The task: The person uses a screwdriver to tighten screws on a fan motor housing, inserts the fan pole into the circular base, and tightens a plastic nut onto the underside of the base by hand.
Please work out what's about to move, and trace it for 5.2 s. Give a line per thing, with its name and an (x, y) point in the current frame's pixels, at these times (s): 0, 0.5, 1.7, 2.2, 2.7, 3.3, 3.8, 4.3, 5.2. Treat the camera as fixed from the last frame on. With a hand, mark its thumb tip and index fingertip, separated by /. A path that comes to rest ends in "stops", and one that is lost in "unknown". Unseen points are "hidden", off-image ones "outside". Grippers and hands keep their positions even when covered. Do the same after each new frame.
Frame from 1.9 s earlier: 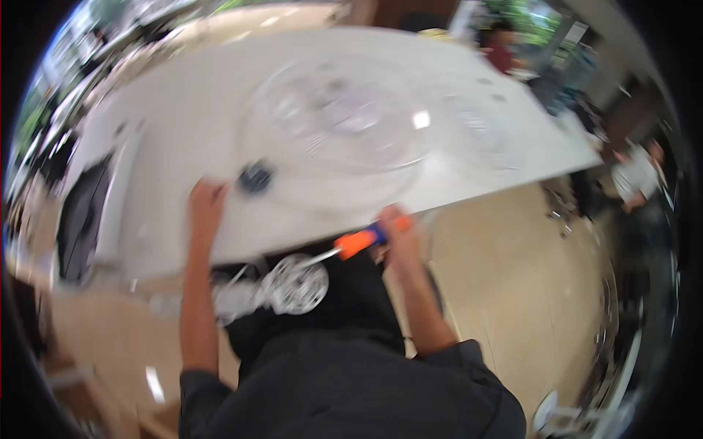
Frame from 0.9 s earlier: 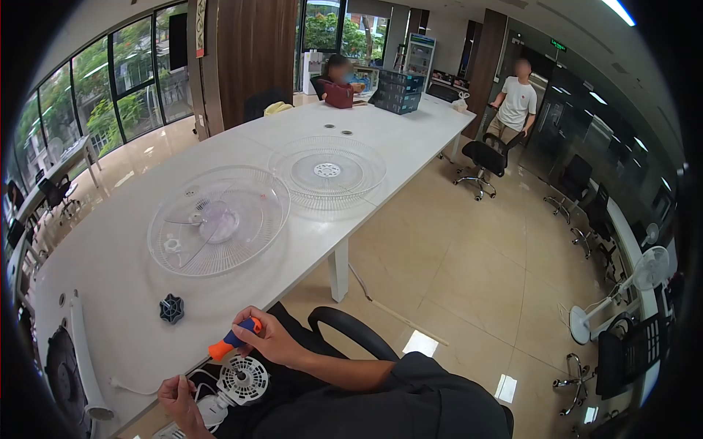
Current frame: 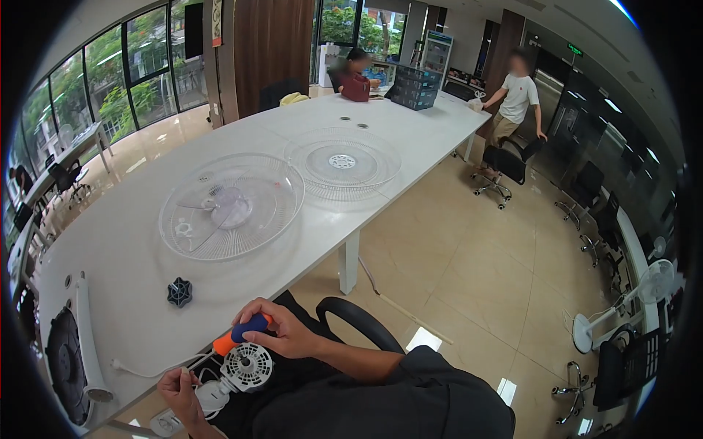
orange and blue screwdriver: (226, 342) (232, 334) (254, 352) (250, 358) (246, 362) (246, 362) (245, 366) (247, 370) (239, 372)
left hand: (181, 371)/(179, 369) (188, 369)/(186, 364) (258, 391)/(221, 361) stops
right hand: (246, 336)/(243, 322) (246, 307)/(248, 307) (259, 346)/(250, 324) (255, 361)/(245, 341) (252, 368)/(242, 348) (257, 362)/(241, 347) (247, 373)/(240, 355) (255, 370)/(241, 355) (245, 374)/(233, 359)

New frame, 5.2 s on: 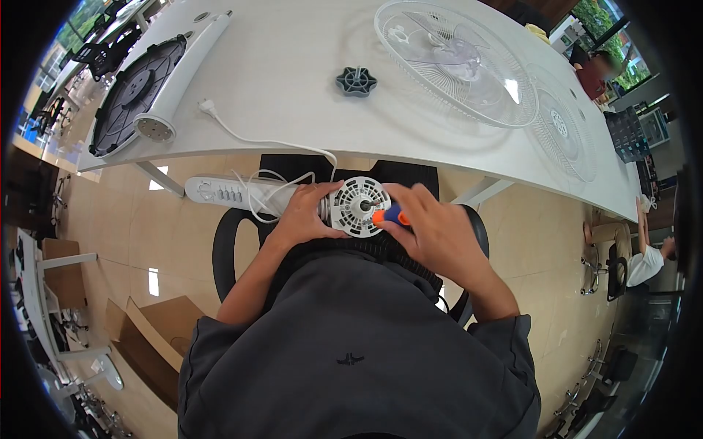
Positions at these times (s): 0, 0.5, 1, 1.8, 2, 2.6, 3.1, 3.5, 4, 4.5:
right hand: (388, 223)/(396, 199) (393, 204)/(409, 177) (390, 226)/(405, 193) (392, 218)/(402, 193) (389, 213)/(402, 191) (392, 214)/(406, 190) (386, 218)/(398, 191) (398, 215)/(409, 193) (378, 216)/(389, 188) (390, 212)/(401, 185)

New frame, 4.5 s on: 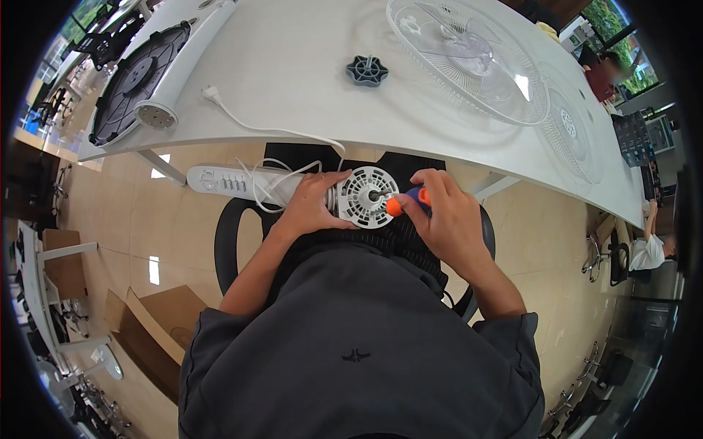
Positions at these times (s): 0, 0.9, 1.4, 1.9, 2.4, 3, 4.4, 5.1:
orange and blue screwdriver: (400, 204) (395, 207) (434, 192) (427, 194) (422, 191) (415, 186) stops
right hand: (402, 205)/(414, 178) (393, 216)/(409, 191) (444, 195)/(456, 180) (438, 198)/(445, 181) (428, 199)/(440, 170) (418, 187)/(433, 160) (431, 176)/(449, 160) (429, 175)/(445, 149)

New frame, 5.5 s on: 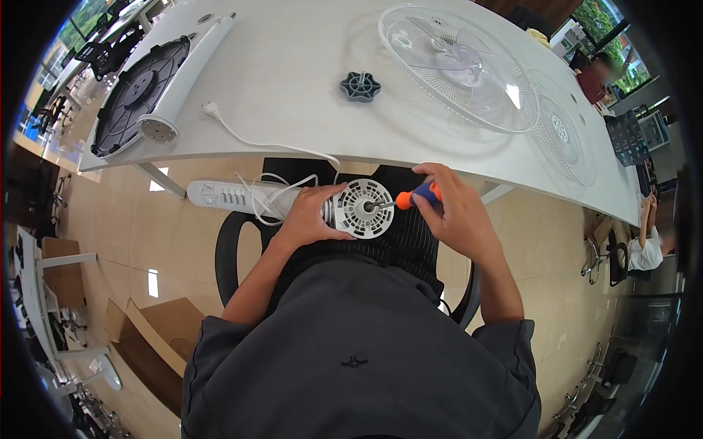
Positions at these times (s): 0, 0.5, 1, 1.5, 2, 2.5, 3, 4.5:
orange and blue screwdriver: (410, 199) (413, 195) (406, 196) (419, 186) (396, 194) (387, 193) (385, 185) (376, 183)
right hand: (408, 199)/(427, 175) (420, 187)/(437, 165) (404, 198)/(422, 170) (427, 188)/(440, 174) (404, 197)/(414, 182) (392, 205)/(397, 180) (385, 188)/(403, 161) (380, 189)/(381, 161)

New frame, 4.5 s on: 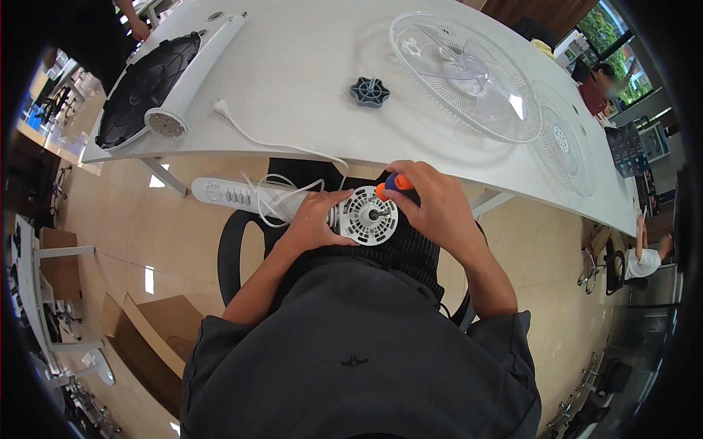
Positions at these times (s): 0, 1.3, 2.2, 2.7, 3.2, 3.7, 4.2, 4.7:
orange and blue screwdriver: (387, 189) (376, 212) (374, 207) (376, 209) (375, 209) (362, 207) (370, 217) (432, 191)
white fan motor housing with control column and cord: (292, 204) (291, 204) (291, 205) (294, 205) (293, 205) (284, 205) (267, 214) (279, 203)
left hand: (352, 244)/(351, 192) (351, 244)/(350, 192) (349, 244)/(349, 192) (350, 243)/(350, 190) (350, 245)/(350, 191) (351, 243)/(346, 188) (340, 260)/(346, 197) (298, 234)/(304, 203)
right hand: (390, 194)/(392, 167) (392, 224)/(384, 205) (374, 215)/(391, 188) (371, 219)/(391, 192) (374, 210)/(383, 194) (370, 211)/(377, 184) (374, 219)/(386, 195) (456, 207)/(470, 186)

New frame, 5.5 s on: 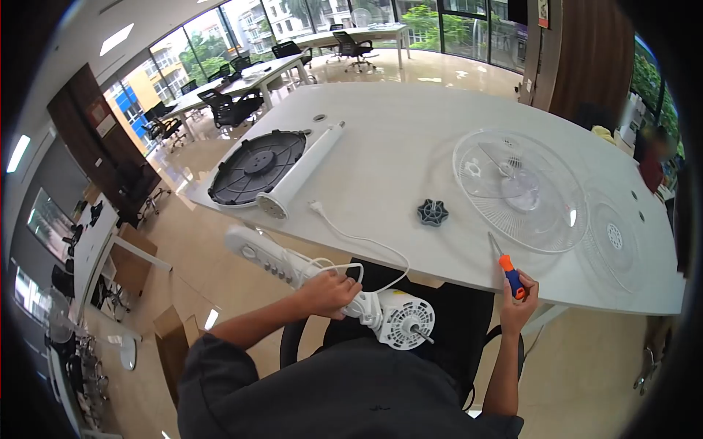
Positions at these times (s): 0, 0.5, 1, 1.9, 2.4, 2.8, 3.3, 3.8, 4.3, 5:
white fan motor housing with control column and cord: (330, 290) (295, 204) (324, 153) (341, 164) (341, 174) stops
left hand: (340, 312)/(353, 288) (305, 228)/(312, 191) (344, 166)/(334, 144) (367, 148)/(358, 139) (400, 173)/(383, 145) (321, 211)/(320, 211) (283, 300)/(280, 302) (307, 326)/(305, 328) stops
right hand: (509, 281)/(519, 279) (508, 285)/(519, 280) (506, 282)/(519, 281) (503, 280)/(515, 278) (506, 269)/(515, 267) (509, 270)/(518, 264) (501, 271)/(527, 270) (434, 330)/(457, 320) stops

